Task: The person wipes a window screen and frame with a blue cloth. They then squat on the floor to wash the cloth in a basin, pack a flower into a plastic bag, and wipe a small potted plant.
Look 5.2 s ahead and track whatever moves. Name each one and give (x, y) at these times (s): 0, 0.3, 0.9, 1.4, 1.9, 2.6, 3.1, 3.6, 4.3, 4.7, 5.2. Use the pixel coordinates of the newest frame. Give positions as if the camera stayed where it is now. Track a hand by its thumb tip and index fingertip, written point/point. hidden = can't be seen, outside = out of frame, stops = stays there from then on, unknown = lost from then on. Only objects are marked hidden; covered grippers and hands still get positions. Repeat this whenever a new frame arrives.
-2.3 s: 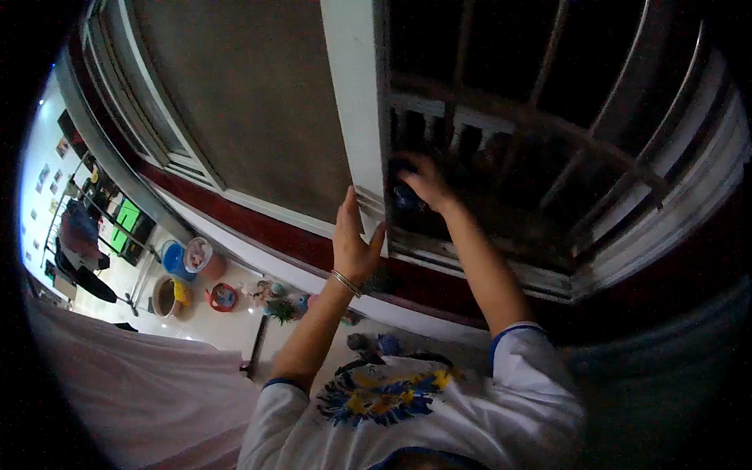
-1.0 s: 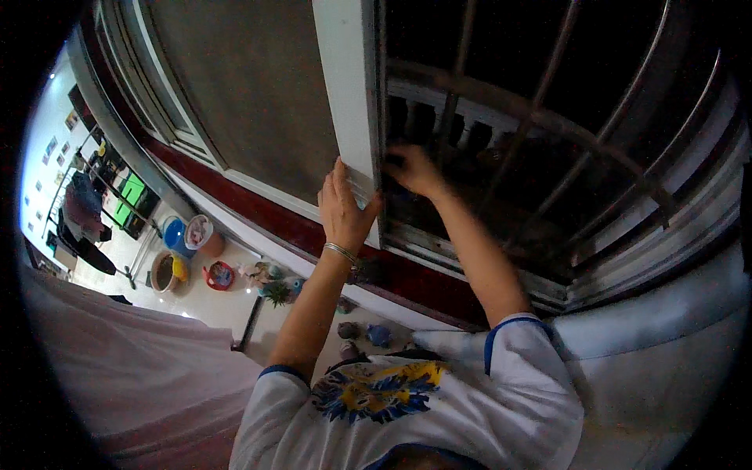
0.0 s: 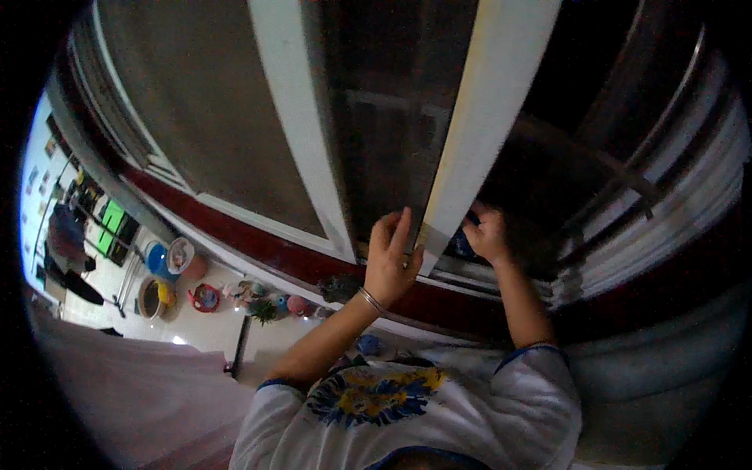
blue cloth: (464, 242) (516, 257) (590, 326) (600, 296) (588, 271) (581, 254) (573, 236) (460, 168) (450, 210) (469, 104) outside
sliding glass pane with yellow trim: (394, 117) (423, 127) (528, 148) (517, 148) (518, 136) stops
left hand: (419, 251)/(406, 210) (468, 270)/(481, 231) (565, 294)/(588, 261) (567, 289)/(594, 267) (507, 303)/(529, 278) (443, 295)/(458, 269) (390, 269)/(399, 246) (310, 244)/(306, 225) (328, 247)/(326, 228) (334, 243)/(328, 221) (316, 244)/(310, 224)
right hand: (461, 216)/(457, 199) (518, 237)/(519, 226) (607, 309)/(604, 305) (623, 302)/(620, 289) (582, 281)/(588, 284) unknown

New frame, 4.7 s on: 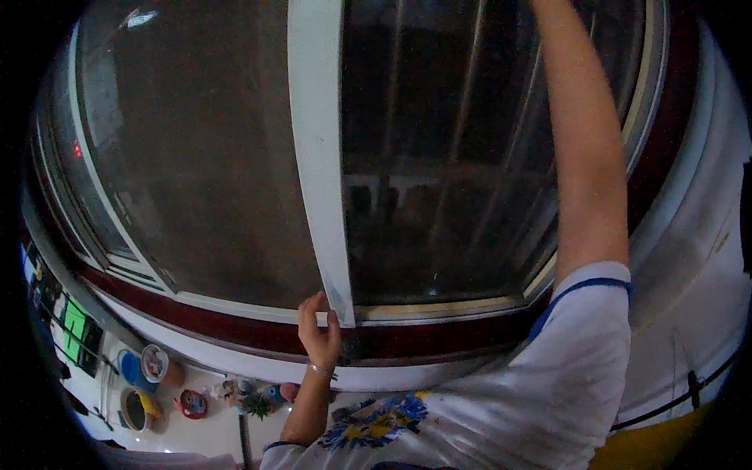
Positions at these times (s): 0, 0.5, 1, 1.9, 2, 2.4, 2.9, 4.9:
blue cloth: (416, 173) (417, 13) (425, 63) (401, 239) (409, 262) (457, 138) (461, 267) (486, 296)
left hand: (329, 314)/(319, 297) (314, 320)/(305, 303) (303, 328)/(293, 311) (309, 333)/(306, 317) (308, 335)/(305, 320) (315, 335)/(311, 318) (327, 349)/(323, 333) (343, 337)/(341, 322)
right hand: outside (445, 27)/(429, 11) (447, 58)/(434, 44) (399, 262)/(400, 255) (409, 279)/(408, 273) (461, 158)/(458, 149) (442, 285)/(446, 277) (486, 303)/(497, 294)

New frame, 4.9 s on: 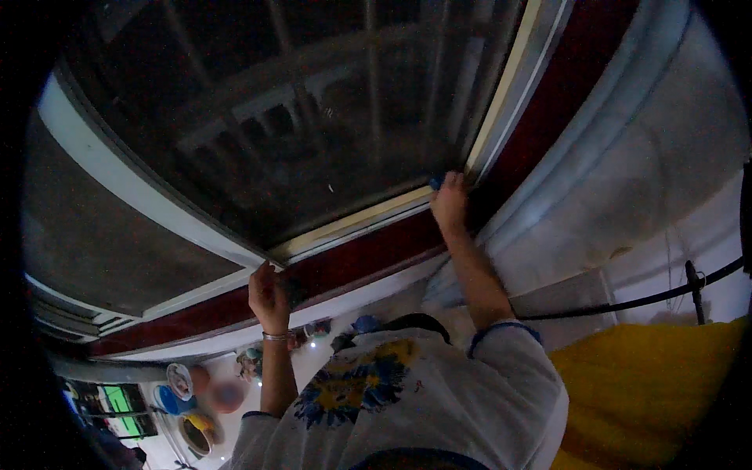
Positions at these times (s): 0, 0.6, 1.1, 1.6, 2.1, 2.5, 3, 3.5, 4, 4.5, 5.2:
blue cloth: (436, 182) (436, 200) (451, 197) (435, 198) (466, 180) (467, 180) (454, 198) (452, 181) (451, 198) (478, 207) (489, 217)
steel wool scrubber: (291, 290) (294, 294) (295, 295) (294, 294) (294, 293) (296, 291) (292, 290) (293, 293) (312, 283) (443, 185) (439, 188)
left hand: (277, 280)/(269, 265) (303, 302)/(285, 282) (303, 303)/(285, 284) (304, 303)/(284, 283) (304, 301)/(284, 281) (305, 301)/(286, 281) (300, 300)/(281, 281) (300, 299)/(283, 282) (315, 289)/(308, 269) (446, 200)/(447, 191) (440, 197)/(440, 191)
right hand: (438, 191)/(448, 178) (444, 204)/(446, 186) (454, 198)/(452, 179) (443, 204)/(440, 184) (455, 200)/(451, 183) (453, 200)/(453, 186) (459, 194)/(454, 186) (459, 184)/(460, 173) (452, 199)/(457, 185) (477, 214)/(480, 201) (488, 220)/(490, 206)

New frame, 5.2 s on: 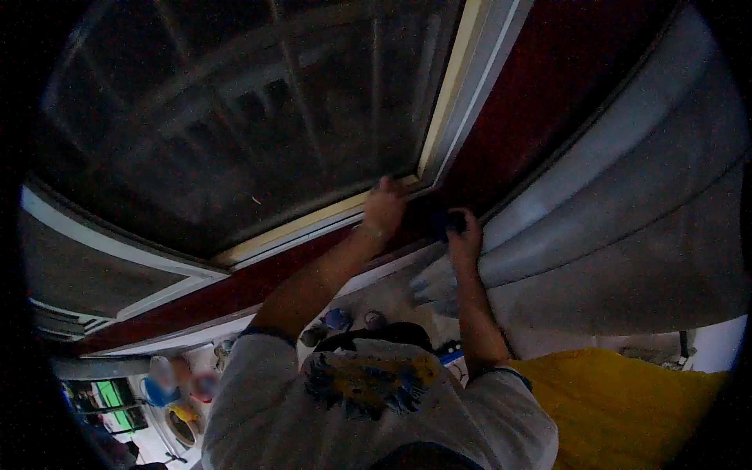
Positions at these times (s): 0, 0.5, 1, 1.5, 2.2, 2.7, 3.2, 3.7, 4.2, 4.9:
blue cloth: (449, 224) (452, 229) (407, 186) (347, 211) (407, 191) (407, 191) (360, 214) (244, 246) (391, 152) (224, 213)
steel wool scrubber: (397, 188) (408, 184) (314, 230) (262, 294) (259, 291) (274, 283) (245, 305) (232, 305) (257, 277) (248, 277)
left hand: (396, 199)/(397, 192) (405, 196)/(404, 190) (313, 244)/(308, 226) (262, 308)/(251, 292) (259, 303)/(247, 284) (272, 296)/(264, 278) (241, 313)/(231, 300) (231, 316)/(219, 302) (267, 287)/(246, 265) (246, 294)/(227, 277)
right hand: (449, 228)/(451, 212) (453, 229)/(455, 216) (419, 192)/(416, 177) (360, 218)/(350, 205) (412, 192)/(408, 181) (417, 192)/(412, 180) (363, 216)/(355, 203) (248, 264)/(244, 259) (384, 159)/(392, 145) (233, 233)/(222, 218)

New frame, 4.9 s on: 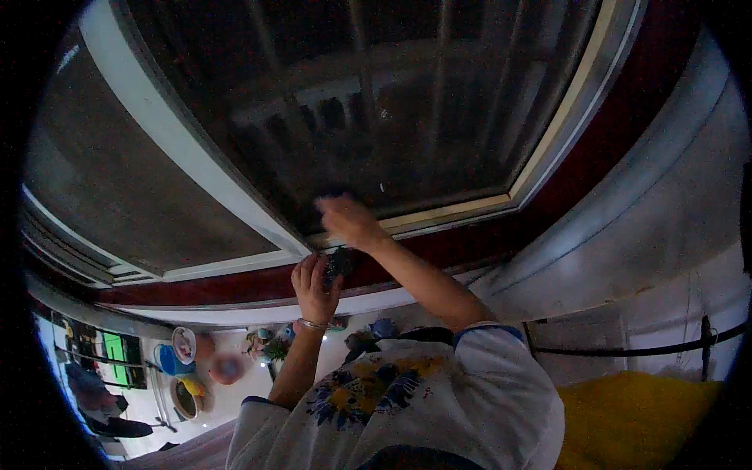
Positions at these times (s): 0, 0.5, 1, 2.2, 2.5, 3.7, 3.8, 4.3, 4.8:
blue cloth: (335, 197) (320, 175) (476, 195) (530, 103) (257, 92) outside outside outside hidden
left hand: (336, 278)/(325, 257) (315, 277)/(301, 258) (293, 299)/(279, 283) (288, 285)/(274, 272) (292, 255)/(275, 238) (288, 237)/(270, 222) (278, 247)/(259, 232) (263, 211)/(240, 196) (257, 196)/(227, 180)
right hand: (339, 218)/(332, 201) (327, 195)/(323, 186) (466, 199)/(491, 184) (501, 110)/(515, 94) (277, 122)/(263, 121) outside outside outside unknown

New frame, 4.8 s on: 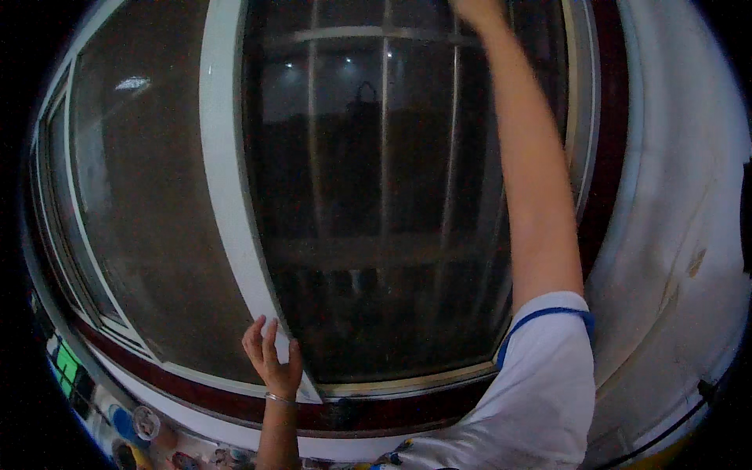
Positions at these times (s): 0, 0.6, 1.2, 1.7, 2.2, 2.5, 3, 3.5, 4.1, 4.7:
blue cloth: (402, 62) (453, 11) (292, 17) outside (270, 101) (359, 87) (335, 304) (476, 300) (546, 327) (531, 322)
white-framed sliding mesh screen: (153, 211) (153, 211) (153, 211) (153, 211) (153, 211) (153, 211) (153, 211) (199, 296) (332, 305) (399, 284)
left hand: (291, 341)/(274, 322) (275, 330)/(251, 313) (279, 341)/(256, 320) (255, 349)/(226, 327) (265, 359)/(236, 337) (277, 370)/(251, 348) (299, 361)/(265, 334) (318, 366)/(297, 334) (475, 359)/(470, 322) (253, 341)/(222, 335)
right hand: outside (465, 13)/outside (304, 12)/outside outside (283, 98)/(260, 89) (367, 99)/(351, 79) (343, 326)/(339, 321) (480, 308)/(475, 302) (545, 337)/(548, 327) (529, 335)/(533, 325)

